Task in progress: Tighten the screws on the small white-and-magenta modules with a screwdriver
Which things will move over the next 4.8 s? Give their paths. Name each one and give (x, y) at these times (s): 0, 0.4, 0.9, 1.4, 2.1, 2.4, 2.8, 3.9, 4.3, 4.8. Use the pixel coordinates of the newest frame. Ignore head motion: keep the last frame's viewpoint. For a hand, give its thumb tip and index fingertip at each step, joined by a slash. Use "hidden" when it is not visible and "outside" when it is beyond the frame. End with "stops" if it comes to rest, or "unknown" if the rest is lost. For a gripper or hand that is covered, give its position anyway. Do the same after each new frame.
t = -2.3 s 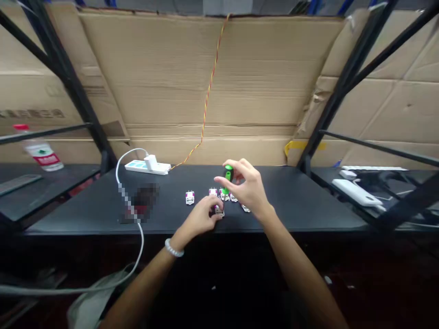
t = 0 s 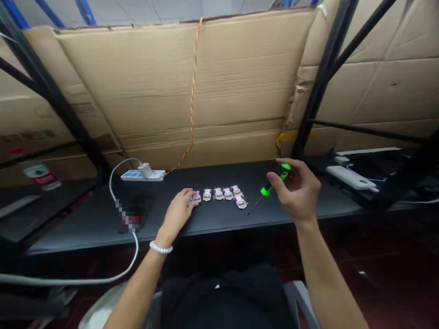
green and black screwdriver: (272, 186) (282, 183) (283, 183) (288, 183) (285, 182) (283, 184) (281, 183) (232, 203) stops
white-and-magenta module: (241, 202) (242, 203) (224, 209) stops
left hand: (198, 201)/(199, 197) (243, 215)/(247, 202) (225, 218)/(229, 212) (244, 205)/(253, 210) (231, 207)/(239, 213) (233, 207)/(238, 213) (235, 196)/(240, 198) (210, 199)/(215, 202) (212, 200)/(217, 201) (211, 199)/(214, 198)
right hand: (267, 173)/(275, 164) (279, 170)/(288, 160) (279, 170)/(288, 160) (285, 168)/(294, 159) (279, 170)/(286, 160) (277, 171)/(284, 161) (277, 171)/(279, 160) (220, 200)/(216, 200) stops

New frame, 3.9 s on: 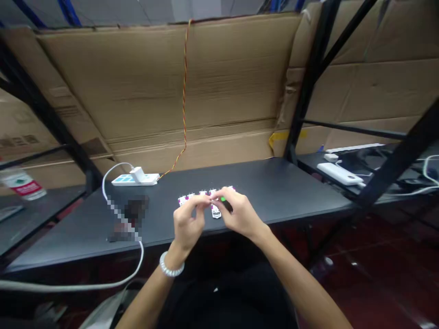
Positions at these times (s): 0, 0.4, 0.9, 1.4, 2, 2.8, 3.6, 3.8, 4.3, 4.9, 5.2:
green and black screwdriver: (227, 205) (228, 202) (227, 202) (227, 204) (226, 206) (225, 209) (240, 194) (240, 195) (244, 190) (239, 184) (231, 184)
left hand: (204, 202)/(210, 204) (207, 202)/(211, 203) (206, 201)/(209, 200) (208, 201)/(211, 199) (210, 201)/(213, 203) (213, 207)/(215, 212) (214, 211)/(217, 217) stops
right hand: (215, 202)/(211, 203) (215, 201)/(212, 203) (214, 202)/(211, 202) (212, 204)/(210, 203) (218, 203)/(215, 204) (220, 209)/(218, 210) (230, 192)/(229, 194) (231, 191)/(229, 194) (235, 188)/(233, 186) (242, 180)/(246, 161) (232, 182)/(235, 165)

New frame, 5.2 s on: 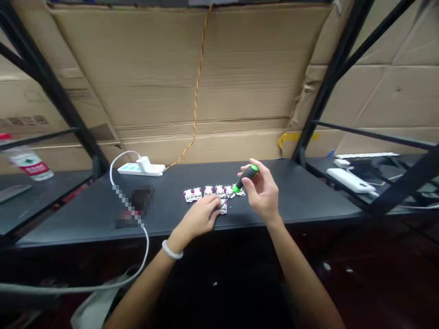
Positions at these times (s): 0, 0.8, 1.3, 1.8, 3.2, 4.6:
green and black screwdriver: (242, 181) (233, 181) (231, 181) (225, 181) stops
right hand: (244, 179)/(248, 161) (233, 180)/(233, 159) (229, 180)/(228, 160) (222, 179)/(219, 160) (223, 178)/(220, 162) (220, 179)/(215, 162)

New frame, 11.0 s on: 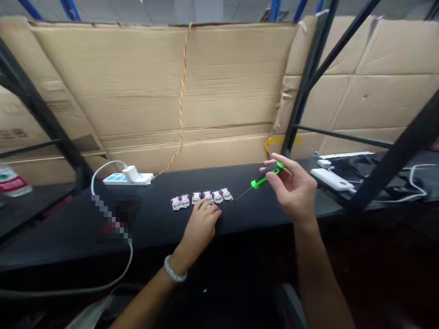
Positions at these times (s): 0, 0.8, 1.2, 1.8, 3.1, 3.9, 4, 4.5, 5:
green and black screwdriver: (262, 179) (263, 181) (262, 181) (257, 183) (234, 188) (230, 189) (230, 189) stops
left hand: (214, 216)/(224, 218) (226, 235)/(235, 230) (221, 232)/(229, 237) (209, 209)/(212, 214) (214, 215)/(216, 218) stops
right hand: (266, 174)/(270, 156) (266, 176)/(269, 158) (264, 178)/(266, 161) (258, 180)/(259, 163) (236, 184)/(239, 163) (232, 186)/(234, 167) (231, 186)/(233, 167) (229, 187)/(231, 166) (228, 187)/(228, 167)

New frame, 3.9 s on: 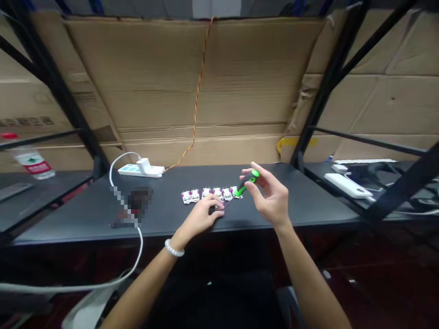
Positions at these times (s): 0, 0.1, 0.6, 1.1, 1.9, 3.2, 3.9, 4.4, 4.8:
green and black screwdriver: (244, 186) (244, 186) (241, 187) (240, 187) (230, 177) (224, 179) (222, 180) (223, 179) (226, 179)
right hand: (246, 184)/(249, 164) (246, 184)/(248, 165) (243, 185)/(246, 164) (241, 184)/(243, 164) (227, 173)/(228, 157) (223, 171)/(219, 157) (226, 173)/(220, 161) (227, 173)/(221, 160) (232, 172)/(223, 161)

